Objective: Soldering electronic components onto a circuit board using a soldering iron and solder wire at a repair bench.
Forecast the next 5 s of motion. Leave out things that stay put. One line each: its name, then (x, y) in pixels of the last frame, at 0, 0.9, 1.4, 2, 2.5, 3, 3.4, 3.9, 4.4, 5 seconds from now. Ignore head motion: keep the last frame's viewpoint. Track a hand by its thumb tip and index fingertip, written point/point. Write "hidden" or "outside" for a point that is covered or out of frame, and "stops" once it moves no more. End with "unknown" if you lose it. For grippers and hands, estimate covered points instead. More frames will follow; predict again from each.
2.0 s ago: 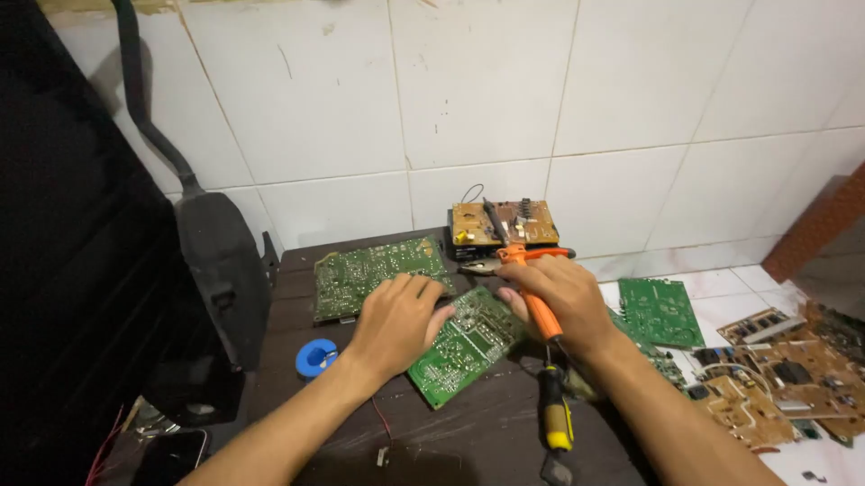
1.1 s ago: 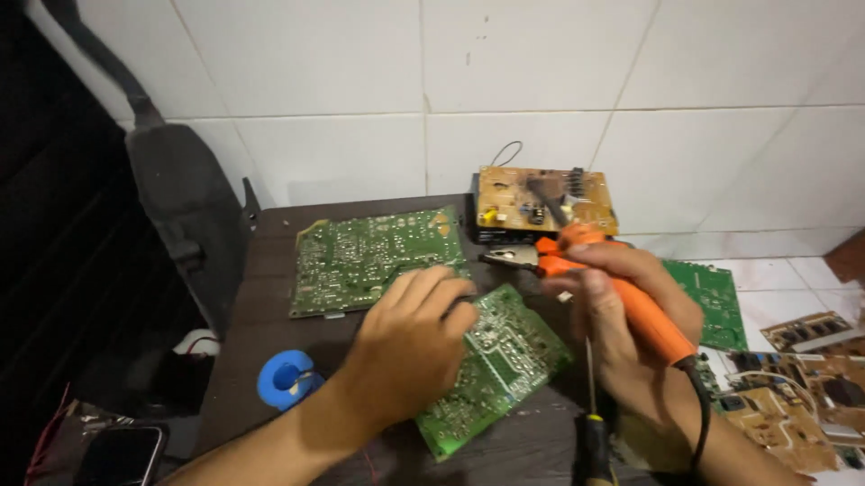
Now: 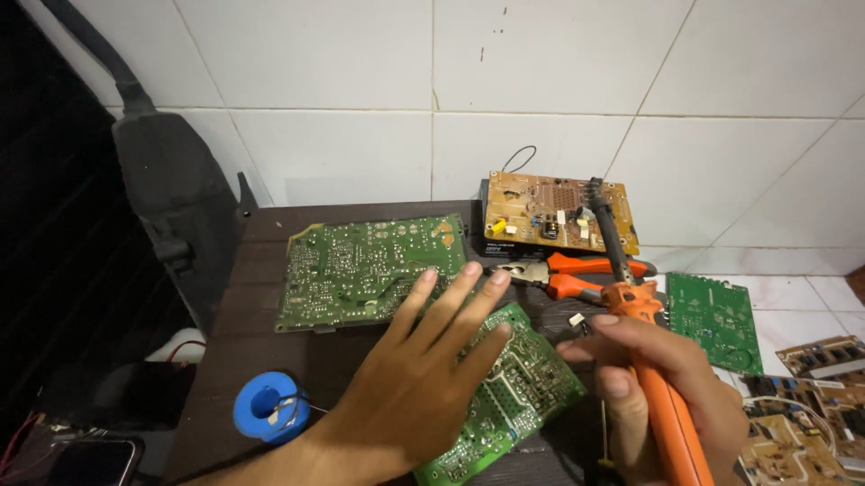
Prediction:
orange soldering iron: (631, 305) (634, 309) (627, 310) (607, 321) (593, 390) (600, 393) (604, 384) (605, 378) (603, 382) (604, 423)
left hand: (470, 356)/(504, 333) (469, 374)/(488, 365) (467, 376)/(497, 354) (463, 344)/(452, 348) (435, 348)/(444, 359) (443, 337)/(450, 338) (454, 331)/(459, 344) (454, 340)/(459, 354) (452, 338)/(452, 357) (443, 347)/(440, 361)
right hand: (612, 362)/(601, 324) (624, 372)/(600, 329) (617, 373)/(592, 329) (639, 376)/(595, 349) (632, 392)/(603, 437) (638, 405)/(611, 441) (658, 387)/(607, 409) (657, 377)/(615, 421) (649, 381)/(604, 418) (635, 444)/(621, 466)

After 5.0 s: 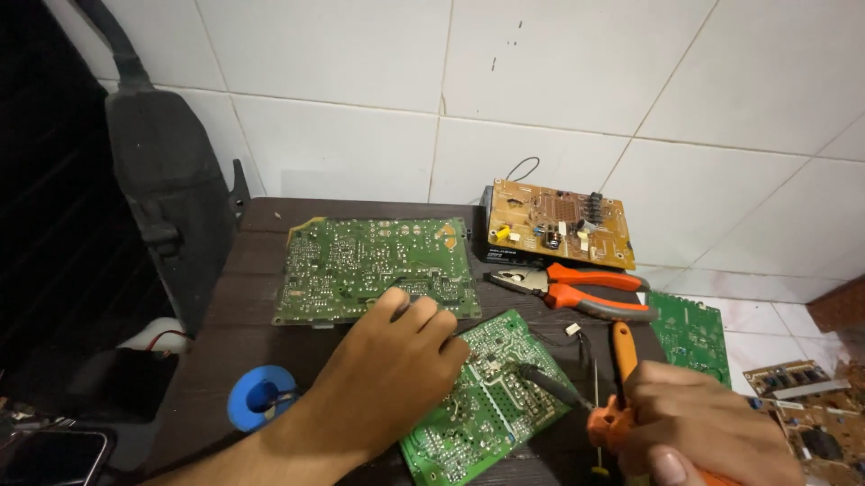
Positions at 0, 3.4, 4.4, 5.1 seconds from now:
orange soldering iron: (612, 425) (803, 309) (659, 352) (658, 361)
left hand: (443, 347)/(439, 361) (447, 332)/(441, 351) (480, 330)/(465, 353) (450, 356)/(461, 378)
right hand: (647, 445)/(626, 468) (784, 339)/(815, 377) (726, 315)/(670, 339) (688, 345)/(692, 323)

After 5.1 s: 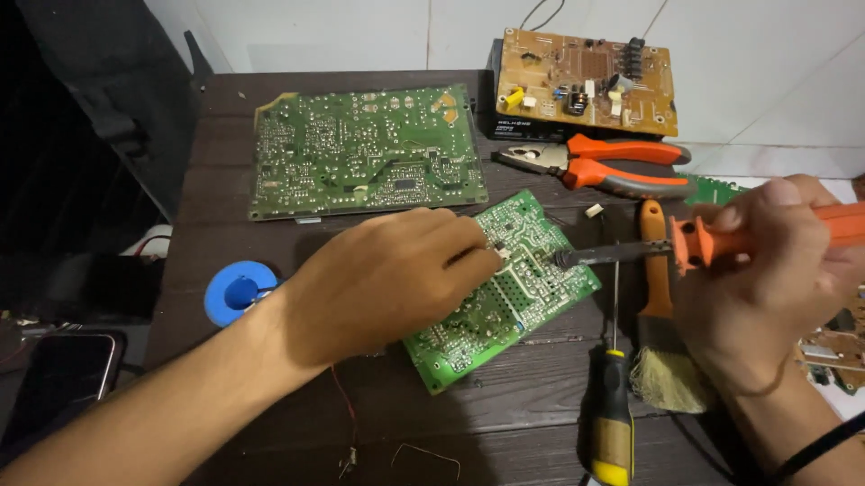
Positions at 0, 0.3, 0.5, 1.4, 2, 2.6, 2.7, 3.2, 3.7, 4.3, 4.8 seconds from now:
orange soldering iron: (697, 244) (699, 253) (693, 256) (674, 251) (665, 255) (660, 266) (659, 268) (661, 274) stops
left hand: (452, 247)/(465, 270) (456, 238)/(452, 275) (470, 238)/(455, 281) (486, 237)/(497, 260) (494, 236)/(507, 251) (489, 228)/(507, 251) (488, 228)/(504, 252) stops
right hand: (738, 225)/(753, 196) (765, 217)/(774, 247) (769, 221)/(746, 248) (743, 222)/(722, 245) (738, 233)/(706, 242) (725, 266)/(700, 265) (725, 272)/(692, 268) (729, 288)/(692, 284) (731, 288)/(692, 280) stops

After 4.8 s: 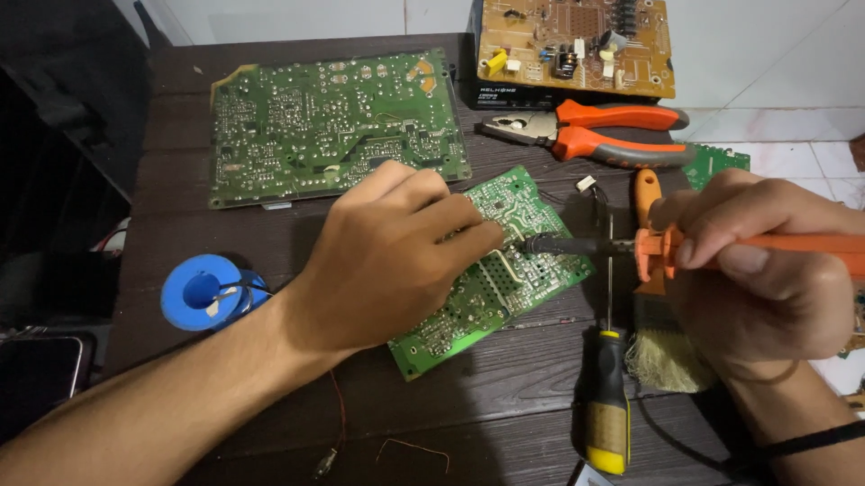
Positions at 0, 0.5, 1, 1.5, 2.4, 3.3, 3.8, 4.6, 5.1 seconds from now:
left hand: (463, 207)/(492, 233) (473, 212)/(494, 233) (460, 206)/(492, 234) (478, 216)/(494, 231) stops

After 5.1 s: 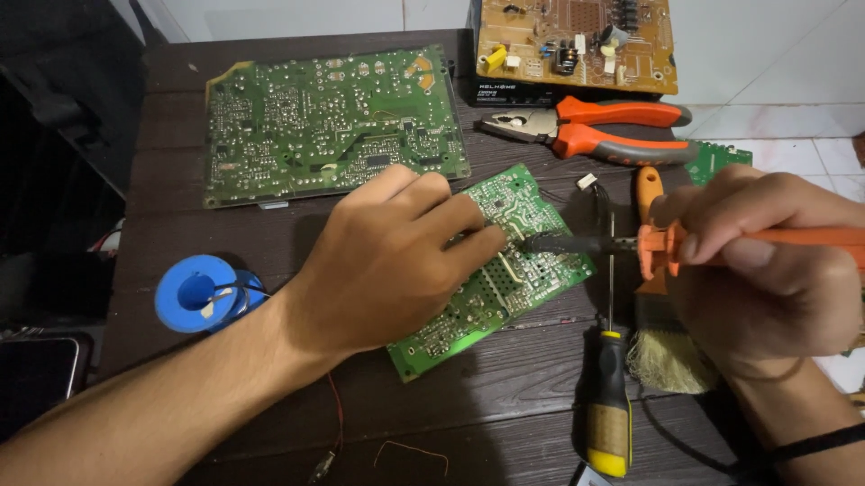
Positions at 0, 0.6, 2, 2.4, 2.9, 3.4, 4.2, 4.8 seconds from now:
orange soldering iron: (662, 247) (661, 248) (687, 238) stops
short red and black wire pair: hidden hidden hidden hidden hidden (470, 215) (423, 236) (423, 236)
left hand: (480, 218)/(494, 232) (476, 217)/(493, 232) (472, 216)/(492, 229) (464, 211)/(489, 230) (476, 207)/(500, 216) (463, 215)/(415, 217) (473, 226)/(377, 237) (314, 290)/(284, 226)
right hand: (744, 254)/(697, 252) (742, 250)/(698, 255) (771, 245)/(732, 246) (768, 242)/(729, 246) (769, 245)/(731, 245) (777, 246)/(734, 245) (773, 246)/(731, 245) (768, 243)/(729, 243)

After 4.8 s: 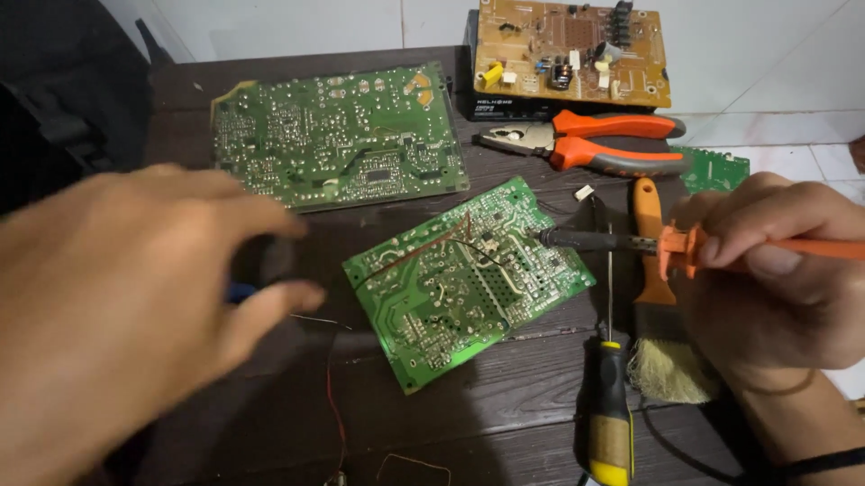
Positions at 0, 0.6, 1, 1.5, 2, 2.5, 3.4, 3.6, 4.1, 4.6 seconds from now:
orange soldering iron: (683, 248) (683, 250) (683, 247) (685, 250) (679, 247) (648, 241) (628, 240) stops
blue spool of solder wire: (241, 292) (245, 269) (247, 255) (465, 197) (435, 159) hidden hidden hidden hidden hidden
left hand: (317, 305)/(288, 242) (255, 319)/(270, 307) (255, 251)/(263, 253) (503, 138)/(501, 146) (489, 180)/(482, 176) (480, 198)/(474, 186) (482, 203)/(467, 193) (481, 202)/(468, 195) (485, 202)/(470, 197) (488, 207)/(474, 200)
right hand: (762, 255)/(724, 255) (768, 263)/(722, 256) (767, 264)/(719, 259) (758, 262)/(717, 260) (765, 266)/(717, 255) (727, 260)/(684, 251) (699, 255)/(661, 249) (699, 249)/(662, 248) (702, 251)/(663, 245) (704, 254)/(666, 246)

